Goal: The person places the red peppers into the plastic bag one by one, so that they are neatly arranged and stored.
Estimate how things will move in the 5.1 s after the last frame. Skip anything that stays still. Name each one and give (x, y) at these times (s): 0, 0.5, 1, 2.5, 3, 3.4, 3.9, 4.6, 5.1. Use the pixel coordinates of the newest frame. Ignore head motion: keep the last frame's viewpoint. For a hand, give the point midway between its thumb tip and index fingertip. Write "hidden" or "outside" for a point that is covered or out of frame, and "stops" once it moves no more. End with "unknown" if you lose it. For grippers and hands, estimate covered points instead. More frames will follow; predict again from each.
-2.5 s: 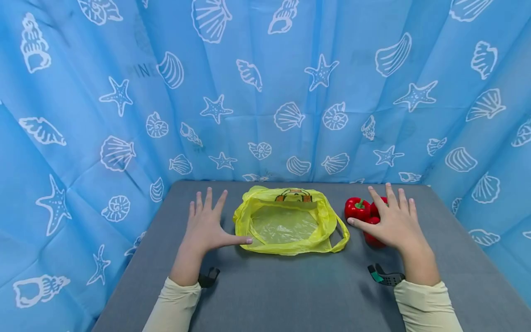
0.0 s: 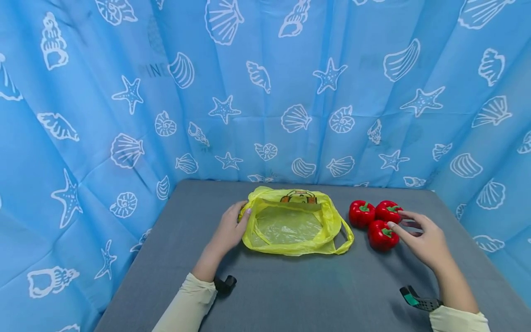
red bell pepper: (382, 236) (382, 236) (382, 236) (379, 234) (363, 224) (340, 219) (306, 217) (278, 222) (271, 227)
right hand: (398, 219) (397, 228) (392, 232) (386, 227) (369, 218) (346, 214) (311, 213) (282, 217) (274, 223)

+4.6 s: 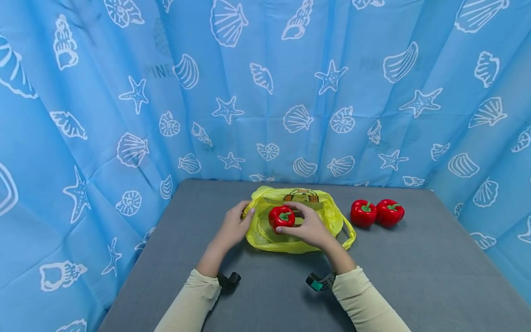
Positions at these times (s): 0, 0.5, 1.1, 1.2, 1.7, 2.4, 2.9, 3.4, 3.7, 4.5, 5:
red bell pepper: (281, 219) (274, 224) (270, 228) stops
right hand: (285, 215) (277, 221) (272, 225) (272, 226) (273, 227) (311, 212) (355, 202) (366, 203) (366, 205) (364, 209) (364, 211)

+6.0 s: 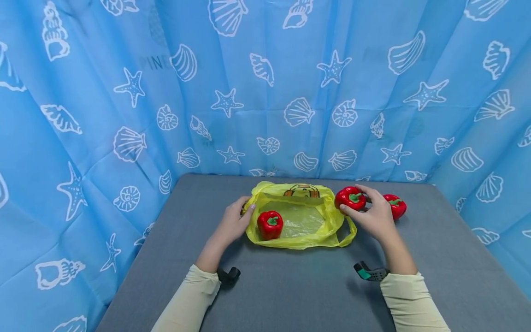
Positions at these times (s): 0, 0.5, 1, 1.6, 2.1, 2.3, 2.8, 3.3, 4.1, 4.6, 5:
red bell pepper: (350, 200) (329, 204) (310, 210) (299, 218) (297, 222) stops
right hand: (355, 196) (332, 200) (312, 207) (300, 217) (299, 221) (298, 222) (298, 221) (314, 211) (365, 193) (386, 193) (393, 196)

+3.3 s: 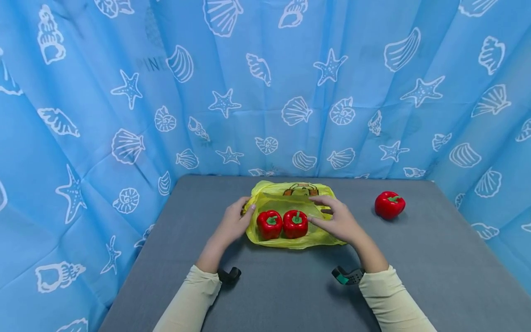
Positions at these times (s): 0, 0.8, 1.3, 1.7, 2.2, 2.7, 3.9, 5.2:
red bell pepper: (389, 205) (389, 205) (389, 205) (390, 204) (389, 204) (389, 204) (387, 201) (332, 206)
right hand: (313, 209) (364, 191) (385, 190) (392, 194) (402, 195) (401, 199) (397, 197) (337, 204)

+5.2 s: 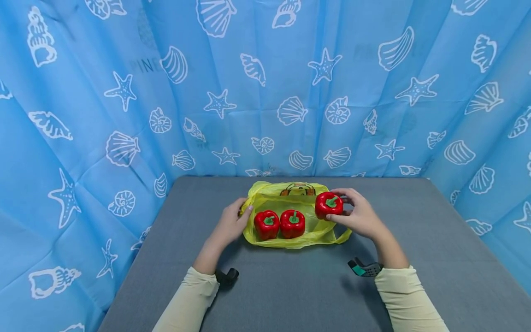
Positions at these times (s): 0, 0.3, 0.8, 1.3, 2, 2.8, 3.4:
red bell pepper: (329, 206) (326, 209) (322, 215) (320, 217) stops
right hand: (334, 204) (331, 207) (327, 213) (325, 215) (323, 218) (322, 217) (332, 207)

